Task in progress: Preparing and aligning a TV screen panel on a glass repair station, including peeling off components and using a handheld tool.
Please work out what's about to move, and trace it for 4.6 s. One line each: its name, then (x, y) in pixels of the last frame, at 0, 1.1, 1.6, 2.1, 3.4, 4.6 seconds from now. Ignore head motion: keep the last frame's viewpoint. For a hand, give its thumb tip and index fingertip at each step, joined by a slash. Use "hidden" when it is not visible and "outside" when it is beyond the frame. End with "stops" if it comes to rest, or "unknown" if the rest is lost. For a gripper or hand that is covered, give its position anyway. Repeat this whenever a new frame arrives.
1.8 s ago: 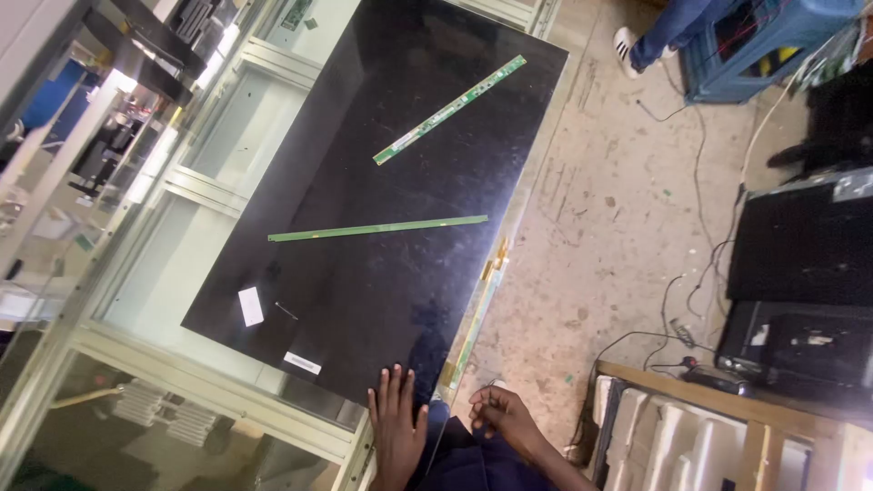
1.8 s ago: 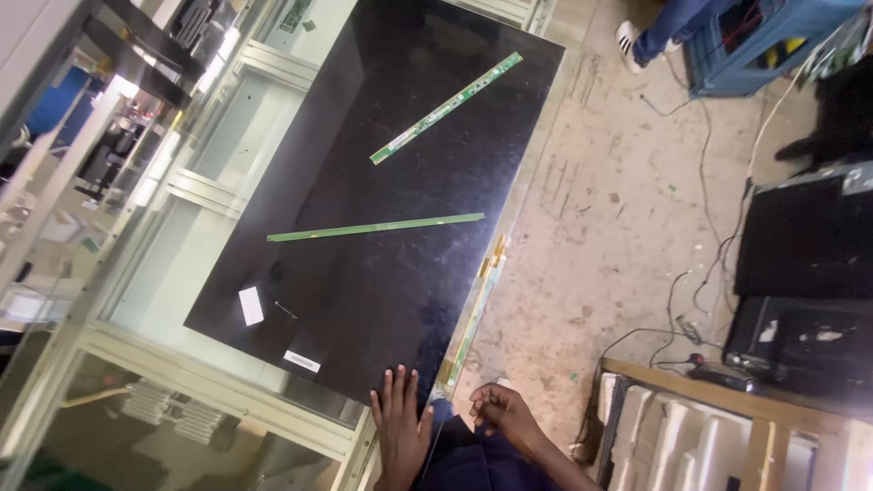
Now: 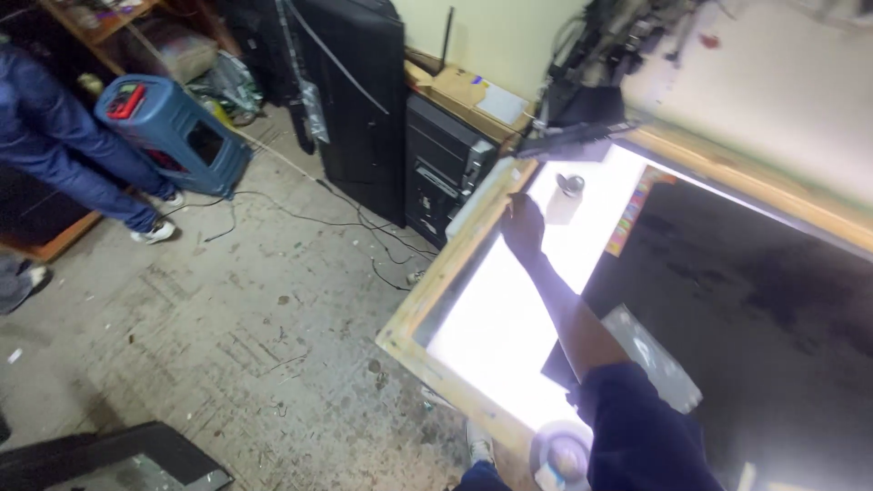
right hand: (510, 204)/(511, 194) (584, 181)/(579, 185) (576, 189)/(577, 188) (575, 190)/(576, 187) (372, 451)/(379, 457) outside

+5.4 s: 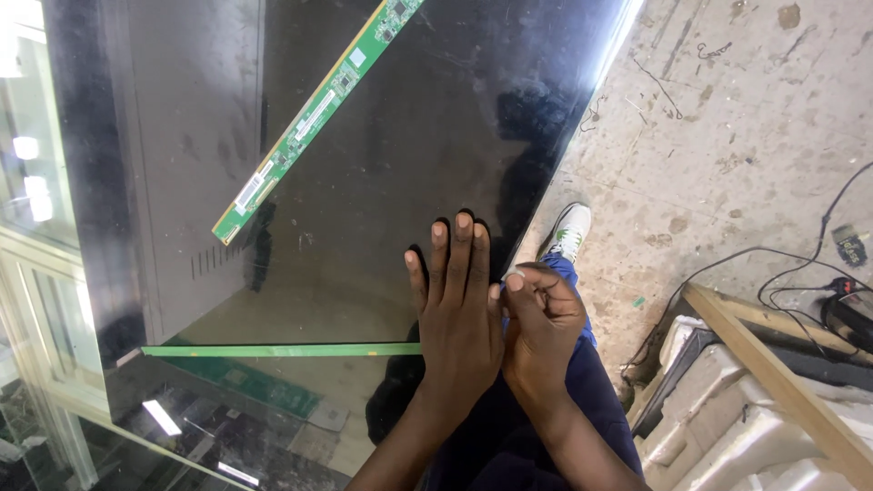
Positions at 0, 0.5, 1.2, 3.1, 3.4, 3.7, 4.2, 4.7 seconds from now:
small white cotton wad: (513, 274) (520, 254) hidden (508, 281) (510, 279) (511, 276) (514, 273) (516, 264)
right hand: (511, 280)/(515, 278) (517, 259)/(520, 265) (508, 269)/(513, 273) (516, 271)/(511, 282) (713, 169)/(702, 180) (703, 202)/(701, 214) (513, 279)/(514, 275) (516, 263)/(516, 271)

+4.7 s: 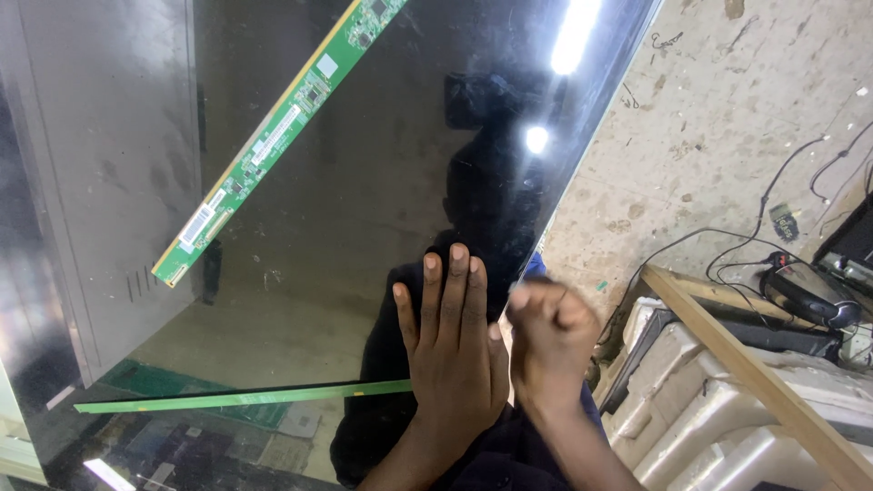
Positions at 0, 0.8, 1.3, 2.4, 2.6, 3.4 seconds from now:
small white cotton wad: (516, 291) (503, 317) (516, 296) (520, 289) (525, 307) (517, 294)
right hand: (516, 289)/(516, 298) (523, 311)/(518, 321) (534, 304)/(546, 292) (523, 291)/(528, 301) (527, 310)/(529, 321) (515, 295)/(523, 317)

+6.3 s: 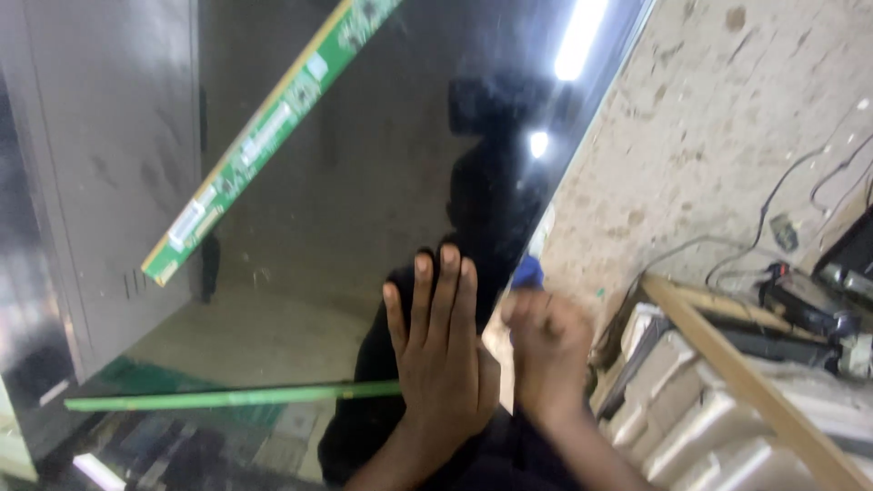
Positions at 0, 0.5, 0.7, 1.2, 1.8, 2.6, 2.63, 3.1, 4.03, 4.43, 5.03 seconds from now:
small white cotton wad: hidden (492, 321) (498, 313) (514, 293) (511, 291) (502, 291) (502, 293) (501, 292) (510, 268) (491, 317) (492, 315)
right hand: (503, 307)/(513, 321) (506, 307)/(523, 338) (508, 293)/(528, 328) (521, 295)/(521, 294) (520, 297)/(517, 298) (501, 297)/(505, 299) (498, 300)/(502, 303) (498, 299)/(506, 310) (526, 280)/(519, 312) (509, 304)/(505, 323) (506, 302)/(501, 318)

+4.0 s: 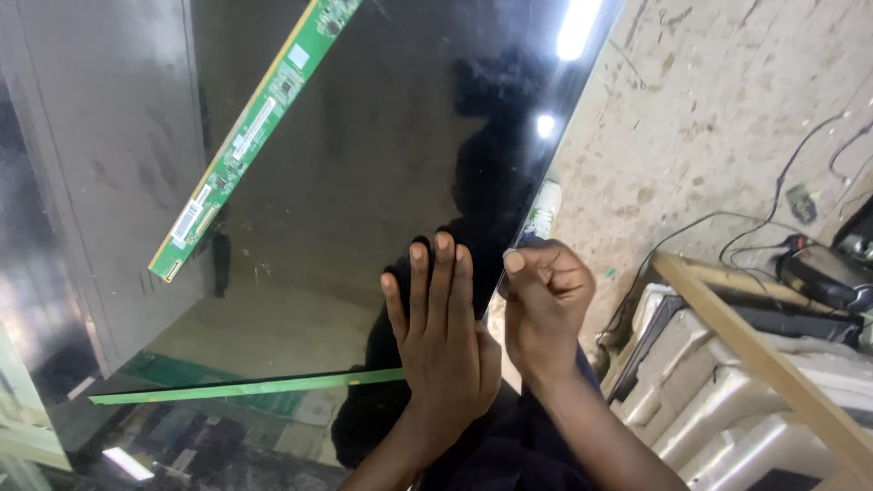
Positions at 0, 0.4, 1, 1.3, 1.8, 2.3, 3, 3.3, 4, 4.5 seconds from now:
small white cotton wad: (509, 254) (490, 303) (491, 301) (491, 305) (514, 256) (531, 257) (507, 289) (505, 288) (515, 260) (516, 258)
right hand: (525, 265)/(519, 297) (508, 290)/(505, 309) (504, 289)/(500, 304) (530, 280)/(500, 309) (513, 266)/(515, 282) (540, 289)/(545, 277) (532, 281)/(525, 295) (512, 291)/(516, 300) (521, 268)/(518, 289) (529, 267)/(525, 277)

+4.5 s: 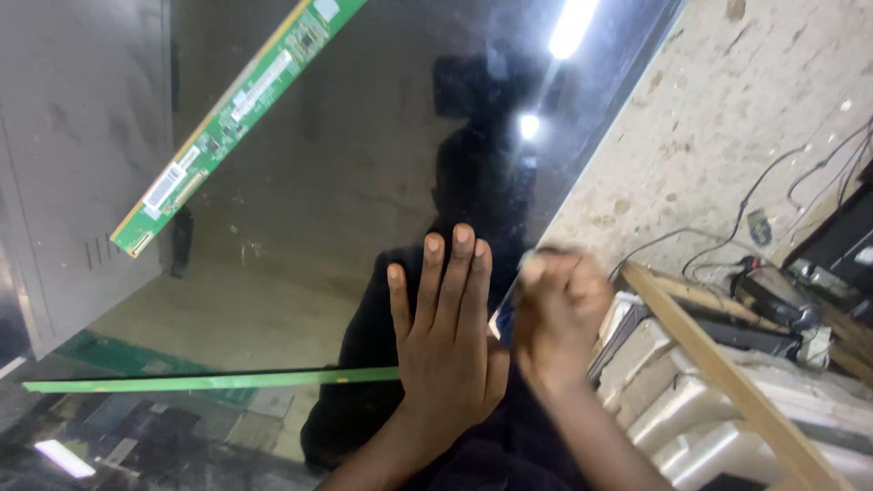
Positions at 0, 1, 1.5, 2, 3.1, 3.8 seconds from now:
small white cotton wad: (528, 261) (500, 305) (515, 280) (537, 245) (529, 250) (508, 291)
right hand: (541, 271)/(535, 281) (515, 301)/(524, 322) (518, 282)/(538, 304) (544, 255)/(544, 290) (545, 258)/(532, 286) (508, 289)/(513, 296)

